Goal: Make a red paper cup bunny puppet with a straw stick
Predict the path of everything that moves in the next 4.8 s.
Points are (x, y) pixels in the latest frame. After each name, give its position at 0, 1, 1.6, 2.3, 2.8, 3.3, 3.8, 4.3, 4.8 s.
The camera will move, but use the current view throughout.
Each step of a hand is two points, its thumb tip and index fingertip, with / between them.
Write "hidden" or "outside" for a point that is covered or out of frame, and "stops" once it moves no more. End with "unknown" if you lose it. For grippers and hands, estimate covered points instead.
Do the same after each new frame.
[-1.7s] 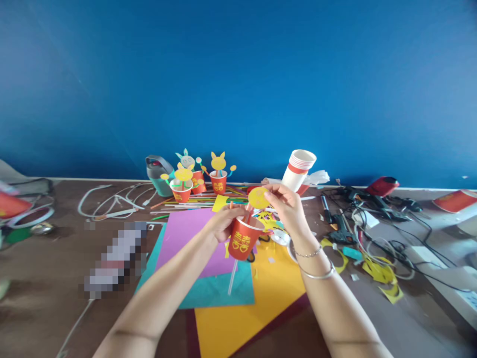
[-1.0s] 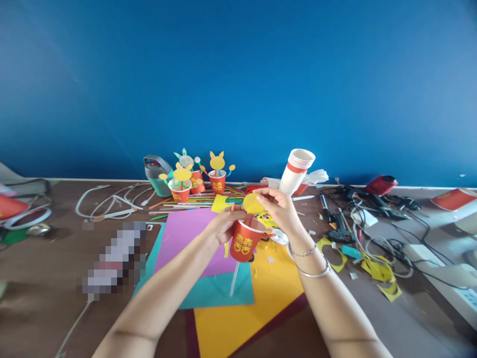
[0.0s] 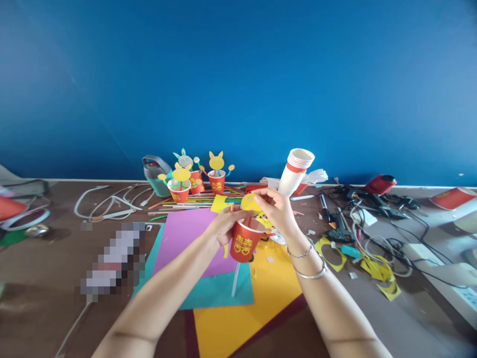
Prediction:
red paper cup with straw stick: (245, 241) (245, 239) (248, 237) (250, 240) (248, 244) (253, 239) (254, 223) (256, 227) (257, 228)
yellow paper circle (bunny head): (251, 204) (249, 200) (251, 198) (251, 200) (251, 202) (253, 198) (263, 185) (266, 191) (267, 191)
left hand: (257, 212)/(247, 215) (251, 201)/(246, 209) (252, 203)/(250, 209) (254, 207)/(249, 210) (254, 207)/(248, 210) (252, 202)/(247, 212) (262, 226)/(262, 212) (262, 232)/(263, 212) (265, 234)/(265, 212)
right hand: (255, 196)/(251, 195) (251, 201)/(257, 208) (248, 208)/(251, 212) (250, 210)/(256, 215) (249, 214)/(247, 212) (251, 208)/(254, 211) (254, 201)/(260, 187) (250, 207)/(256, 196) (255, 208)/(258, 193)

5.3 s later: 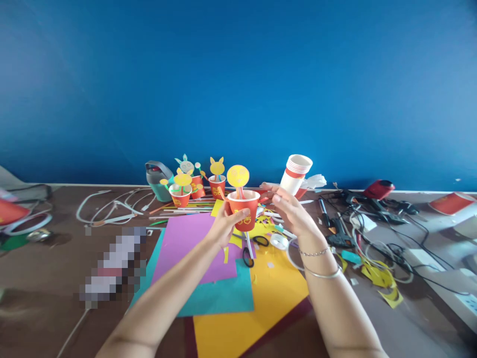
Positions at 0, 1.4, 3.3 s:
red paper cup with straw stick: (244, 211) (253, 219) (202, 257)
yellow paper circle (bunny head): (238, 176) (265, 195) (207, 223)
left hand: (251, 209)/(247, 196) (263, 235)/(259, 209) (204, 230)/(204, 232)
right hand: (268, 196)/(260, 189) (258, 200)/(259, 200) (216, 240)/(210, 243)

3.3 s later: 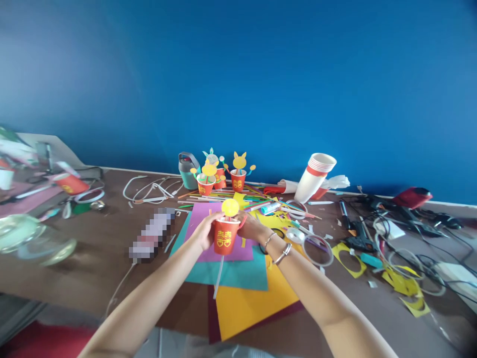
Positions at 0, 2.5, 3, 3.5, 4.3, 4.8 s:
red paper cup with straw stick: (225, 235) (243, 225) stops
yellow paper circle (bunny head): (230, 208) (251, 209) stops
glue stick: (270, 208) (281, 202) (274, 195) (265, 195) stops
left hand: (228, 212)/(227, 215) (256, 192)/(252, 195) (250, 185)/(247, 189) (251, 186)/(247, 191) stops
right hand: (235, 226)/(229, 227) (278, 194)/(277, 192) (276, 193)/(272, 195) (265, 200)/(264, 194) stops

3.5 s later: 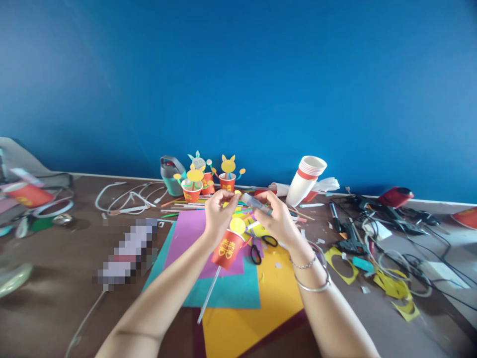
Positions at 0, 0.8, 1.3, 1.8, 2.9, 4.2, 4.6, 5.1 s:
small yellow paper ear: (237, 193) (240, 194) (240, 195) (245, 202) (241, 199) (240, 197) (247, 202) (232, 189)
left hand: (240, 195)/(235, 200) (241, 197)/(240, 200) (242, 197)/(239, 200) (246, 200)/(244, 204) (241, 203)/(245, 205) (242, 199)/(242, 203) (246, 208)/(250, 211) (234, 191)/(230, 195)
right hand: (256, 210)/(254, 203) (256, 211)/(253, 204) (257, 210)/(254, 204) (257, 207)/(256, 201) (256, 203)/(254, 206) (258, 202)/(254, 204) (264, 196)/(259, 203) (263, 199)/(257, 204)

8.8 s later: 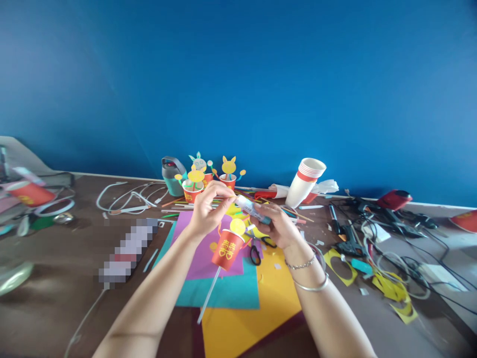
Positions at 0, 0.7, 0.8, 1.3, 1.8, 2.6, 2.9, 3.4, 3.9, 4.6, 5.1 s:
red paper cup with straw stick: (227, 250) (227, 250) (227, 250) (227, 250) (226, 249) (234, 252) (234, 253) (234, 252) (235, 252) (238, 253) (237, 248)
yellow paper circle (bunny head): (238, 227) (238, 227) (238, 227) (238, 227) (238, 227) (247, 223) (247, 223) (247, 222) (248, 221) (251, 224) (246, 217)
glue stick: (252, 209) (262, 207) (263, 211) hidden hidden hidden hidden hidden hidden hidden (276, 221)
small yellow paper ear: (233, 198) (238, 198) (239, 200) (240, 206) (249, 213) (249, 209) (249, 209) (249, 208) (249, 207) (251, 208) (245, 205)
left hand: (236, 198)/(233, 201) (242, 198)/(236, 201) (244, 201)/(237, 203) (247, 215)/(243, 205) (234, 221)/(234, 216) (244, 220)/(242, 215) (246, 218)/(243, 215) (247, 214)/(245, 217) (250, 214)/(246, 216) (256, 217)/(249, 218) (248, 213)/(243, 213)
right hand: (253, 204)/(256, 216) (260, 209)/(262, 212) (264, 215)/(265, 217) (245, 207)/(245, 217) (249, 209)/(249, 213) (249, 209)/(248, 210) (248, 208)/(248, 209) (249, 208)/(250, 209) (248, 210)/(250, 208) (251, 211)/(250, 202) (267, 201)/(261, 200)

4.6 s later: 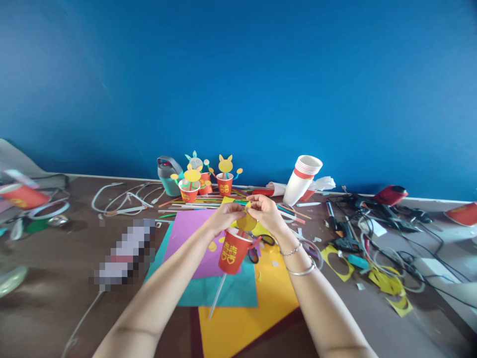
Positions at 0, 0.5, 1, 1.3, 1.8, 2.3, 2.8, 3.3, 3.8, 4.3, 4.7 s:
red paper cup with straw stick: (234, 252) (234, 246) (228, 249) (227, 249) (219, 245) (212, 241) (208, 239) (208, 239) (210, 244) stops
yellow paper circle (bunny head): (247, 222) (242, 215) (233, 222) (233, 221) (225, 218) (216, 217) (213, 215) (214, 216) (219, 219) hidden hidden
small yellow paper ear: (247, 207) (242, 203) (236, 211) (236, 209) (227, 207) (218, 207) (213, 205) (214, 206) (220, 209) hidden hidden
small yellow paper oval: (212, 247) (212, 247) (212, 247) (212, 247) hidden hidden hidden hidden (239, 209) (239, 201) (241, 205)
left hand: (252, 215)/(246, 216) (245, 212)/(240, 211) (234, 219)/(230, 218) (233, 216)/(229, 217) (227, 215)/(222, 215) (216, 213)/(213, 214) (211, 212)/(210, 213) (211, 212)/(211, 212) (220, 210)/(217, 207) (247, 209)/(236, 209) (245, 210)/(241, 211)
right hand: (247, 210)/(246, 200) (264, 199)/(258, 198) (262, 216)/(255, 217) (259, 217)/(253, 218) (279, 215)/(271, 214) (265, 220)/(261, 223) (227, 240)/(227, 241) (224, 239)/(225, 241) (240, 216)/(245, 224) (259, 200)/(254, 203) (272, 216)/(274, 215)

